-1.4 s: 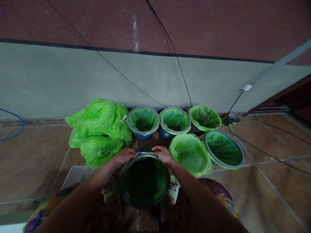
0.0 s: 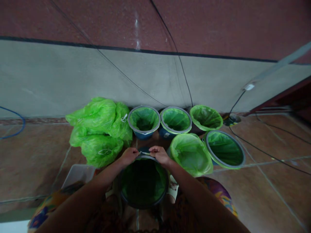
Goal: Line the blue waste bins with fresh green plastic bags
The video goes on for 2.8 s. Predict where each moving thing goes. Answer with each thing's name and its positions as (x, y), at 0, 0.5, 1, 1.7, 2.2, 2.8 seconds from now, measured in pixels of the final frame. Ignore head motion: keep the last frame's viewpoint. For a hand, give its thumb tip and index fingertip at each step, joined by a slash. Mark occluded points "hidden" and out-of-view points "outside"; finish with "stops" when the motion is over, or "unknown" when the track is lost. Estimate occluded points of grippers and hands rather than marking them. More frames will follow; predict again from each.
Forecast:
blue bin with grey rim and green liner: (144, 181) (144, 180) (150, 175) (153, 174) (155, 175) (154, 166)
left hand: (140, 154)/(139, 158) (140, 153)/(139, 157) (139, 153)/(139, 158) (142, 156)/(141, 160) (142, 166)/(142, 165) (141, 163)/(141, 163)
right hand: (149, 154)/(149, 152) (150, 153)/(148, 151) (150, 154)/(147, 152) (142, 158)/(145, 161) (140, 165)/(142, 167) (142, 162)/(144, 163)

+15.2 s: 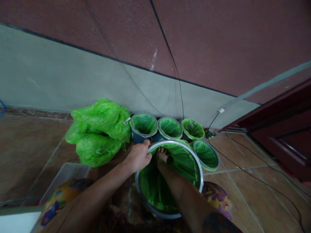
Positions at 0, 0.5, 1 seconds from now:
blue bin with grey rim and green liner: (169, 179) (163, 176) (153, 165)
left hand: (147, 153)/(150, 149) (146, 153)/(147, 148) (137, 152)/(137, 149)

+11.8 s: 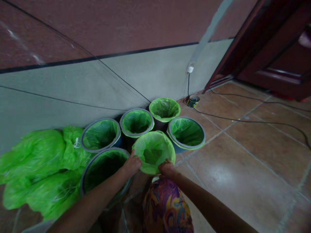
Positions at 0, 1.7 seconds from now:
left hand: (139, 164)/(139, 167) (130, 183)/(134, 181)

